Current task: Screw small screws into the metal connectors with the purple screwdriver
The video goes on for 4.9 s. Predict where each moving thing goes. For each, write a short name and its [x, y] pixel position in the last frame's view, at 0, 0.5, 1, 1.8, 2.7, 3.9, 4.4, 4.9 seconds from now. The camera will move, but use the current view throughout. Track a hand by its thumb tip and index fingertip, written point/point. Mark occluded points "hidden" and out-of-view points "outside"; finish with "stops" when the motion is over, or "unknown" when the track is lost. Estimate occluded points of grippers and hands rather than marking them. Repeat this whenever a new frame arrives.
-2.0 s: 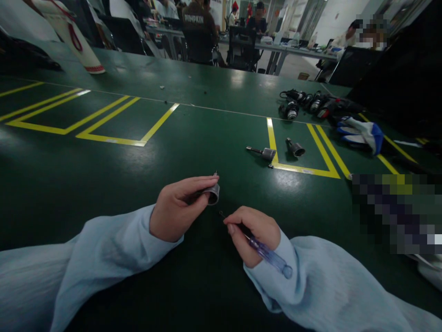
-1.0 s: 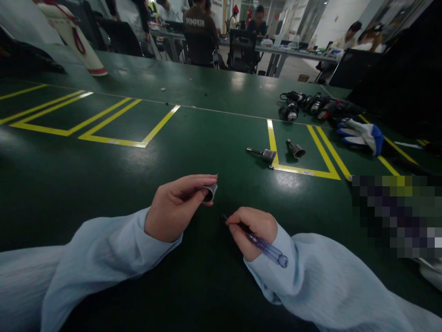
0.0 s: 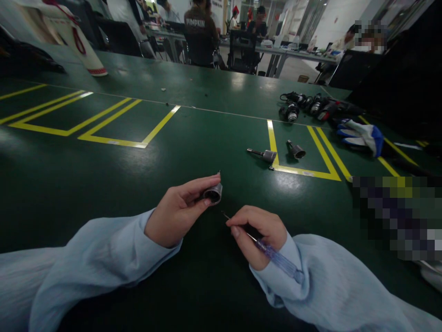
metal connector: [214, 193] [221, 197] [221, 199] [223, 199] [220, 198] [217, 199] stops
purple screwdriver: [264, 249] [274, 251] [268, 244] [261, 240] [267, 222] [254, 248] [251, 252] [250, 256]
left hand: [219, 203]/[224, 180] [222, 212]/[229, 190] [222, 213]/[228, 192] [221, 213]/[227, 192] [220, 208]/[225, 188] [220, 203]/[223, 192] stops
right hand: [237, 229]/[227, 230] [243, 229]/[233, 229] [243, 228]/[228, 222] [240, 219]/[223, 215] [243, 210]/[229, 210] [235, 226]/[219, 219] [236, 231]/[218, 222] [235, 231]/[218, 223]

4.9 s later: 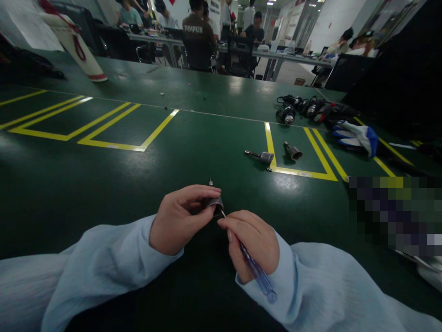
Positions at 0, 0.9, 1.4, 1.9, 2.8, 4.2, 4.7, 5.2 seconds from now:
metal connector: [215, 202] [214, 203] [213, 202] [214, 202] [218, 198] [219, 166] [220, 163] [220, 161]
purple screwdriver: [249, 257] [247, 259] [247, 253] [247, 253] [252, 239] [239, 202] [251, 169] [252, 172]
left hand: [218, 207]/[222, 197] [218, 209]/[222, 199] [217, 207]/[220, 197] [217, 207]/[220, 197] [220, 209]/[224, 189] [223, 170]/[227, 163] [222, 167]/[228, 158] [223, 169]/[226, 154]
right hand: [234, 233]/[217, 226] [231, 233]/[217, 226] [232, 232]/[216, 224] [232, 230]/[217, 223] [233, 220]/[217, 218] [226, 195]/[217, 191] [227, 163]/[224, 171] [232, 162]/[229, 170]

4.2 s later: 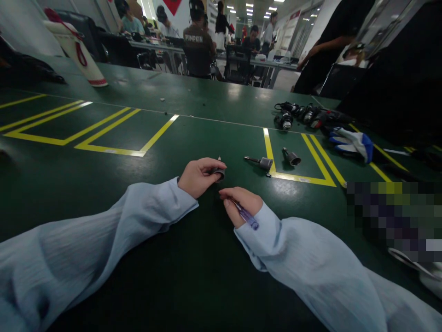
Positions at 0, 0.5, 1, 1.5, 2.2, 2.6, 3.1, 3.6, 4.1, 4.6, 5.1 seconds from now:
metal connector: [220, 172] [221, 169] [221, 167] [216, 163] [220, 167] [220, 166] [223, 166] [223, 168] stops
purple screwdriver: [240, 209] [251, 176] [253, 178] [231, 186] [240, 180] [261, 171] [252, 174] [251, 172] stops
left hand: [224, 176]/[227, 169] [222, 173]/[228, 165] [223, 175]/[226, 160] [220, 170]/[219, 154] [226, 176]/[226, 159] [226, 175]/[225, 156] [226, 175]/[228, 160] [226, 177]/[229, 162] [226, 178]/[230, 163] stops
right hand: [227, 202]/[217, 198] [227, 169]/[225, 178] [232, 168]/[229, 176] [227, 181]/[223, 184] [228, 171]/[229, 175] [242, 157]/[232, 171] [233, 162]/[229, 179] [233, 160]/[227, 177] [235, 159]/[230, 177] stops

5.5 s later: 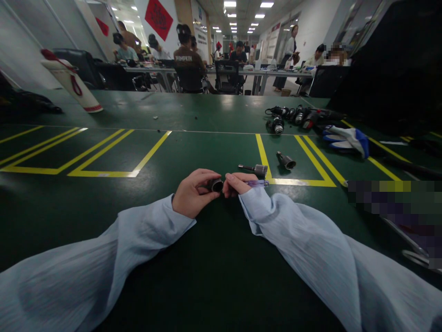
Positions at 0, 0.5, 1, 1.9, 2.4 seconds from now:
right hand: [225, 174]/[224, 193] [226, 174]/[228, 196] [223, 175]/[226, 196] [224, 177]/[229, 198] [226, 175]/[233, 199]

